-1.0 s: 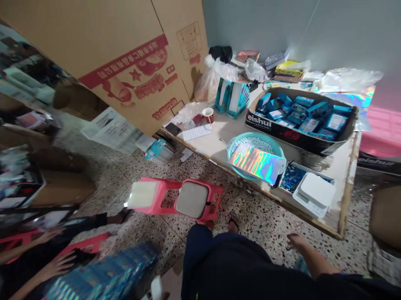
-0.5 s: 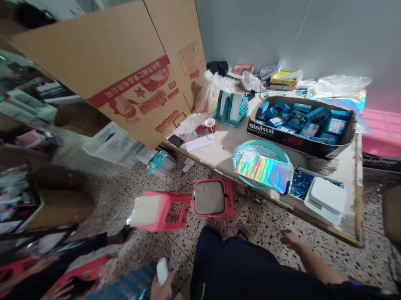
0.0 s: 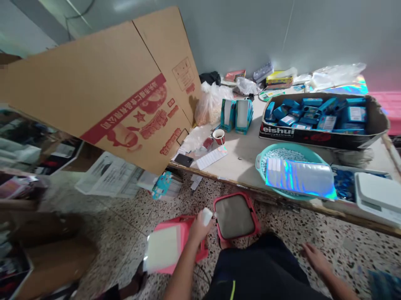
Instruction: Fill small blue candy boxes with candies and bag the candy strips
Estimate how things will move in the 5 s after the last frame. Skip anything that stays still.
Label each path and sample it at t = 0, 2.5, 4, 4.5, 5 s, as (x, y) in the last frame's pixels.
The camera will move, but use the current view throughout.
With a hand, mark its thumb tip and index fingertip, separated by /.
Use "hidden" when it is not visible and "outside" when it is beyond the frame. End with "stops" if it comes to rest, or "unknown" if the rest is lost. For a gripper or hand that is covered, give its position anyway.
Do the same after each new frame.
white power bank: (206, 217) hidden (201, 157) stops

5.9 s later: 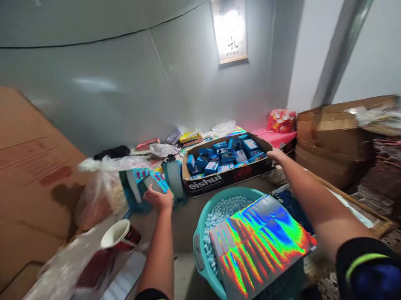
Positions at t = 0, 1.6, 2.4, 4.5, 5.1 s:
large holographic foil sheet: (260, 245) outside (289, 161) (300, 170) (300, 170)
white digital scale: (351, 208) (351, 208) (351, 208) (379, 250) (318, 240)
left hand: (167, 190)/(161, 185) (177, 185)/(169, 187) (178, 191)/(173, 186) (179, 190)/(159, 187) (179, 196)/(159, 194)
right hand: (262, 153)/(264, 152) outside (293, 174)/(298, 173) outside (383, 276)/(338, 232)

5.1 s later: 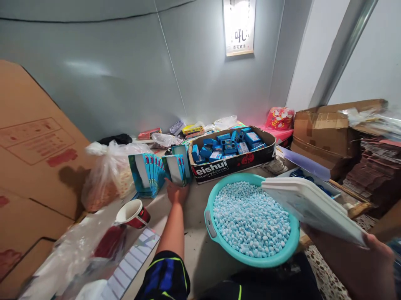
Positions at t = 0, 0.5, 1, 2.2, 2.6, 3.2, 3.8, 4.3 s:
white digital scale: (313, 210) (284, 201) (184, 265) (192, 241) (192, 233) (196, 232) stops
teal cardboard display tray: hidden (159, 185) (76, 289) (171, 224) (146, 231) (168, 239) (169, 235) (172, 241)
teal cardboard display tray: hidden (145, 187) outside (158, 227) (125, 236) (153, 240) (155, 232) (159, 236)
left hand: (185, 181)/(166, 179) (167, 202)/(141, 198) outside (166, 245)/(165, 238) (147, 257)/(144, 262) (161, 263)/(158, 274) (157, 250)/(155, 267) (164, 257)/(164, 254)
right hand: (363, 228)/(330, 205) (283, 230)/(267, 205) outside/(188, 266) (209, 267)/(207, 256) (208, 258)/(206, 250) unknown

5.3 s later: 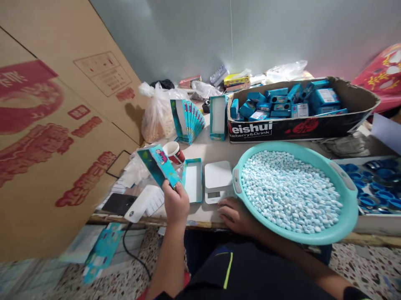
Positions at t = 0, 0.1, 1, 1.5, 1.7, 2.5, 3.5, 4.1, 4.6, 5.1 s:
teal cardboard display tray: (192, 181) (192, 181) (192, 181) (192, 181) (195, 173) (193, 186) (186, 164) (180, 195) (186, 212) (194, 195)
teal cardboard display tray: (159, 167) (153, 165) (210, 138) (216, 148) stops
sheet of white labels: (157, 201) (157, 201) (157, 201) (157, 201) (157, 201) (157, 201) hidden (174, 211) (154, 219) (126, 176)
left hand: (178, 185)/(170, 179) (176, 181)/(168, 175) (199, 147)/(203, 148) (205, 158)/(199, 153) (205, 187)/(200, 184) (198, 202)/(200, 196) (172, 188)/(179, 184) (157, 196)/(164, 199) (141, 215)/(148, 214) unknown

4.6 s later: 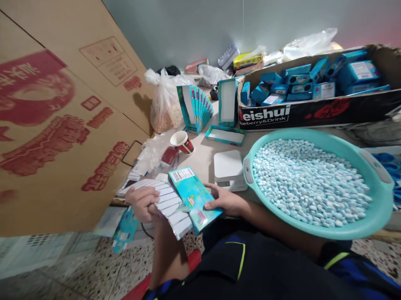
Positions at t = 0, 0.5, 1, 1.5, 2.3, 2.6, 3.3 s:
teal cardboard display tray: (195, 198) (202, 182) (198, 183) (195, 182) (167, 192) (191, 179) (197, 179)
sheet of white labels: (164, 204) (136, 162) (122, 141) (132, 151) (134, 153) stops
right hand: (205, 210)/(199, 186) (208, 194)/(210, 174) (208, 190)/(211, 175) (207, 189)/(209, 173) (209, 196)/(202, 184) (223, 195)/(213, 184) (229, 200)/(222, 193)

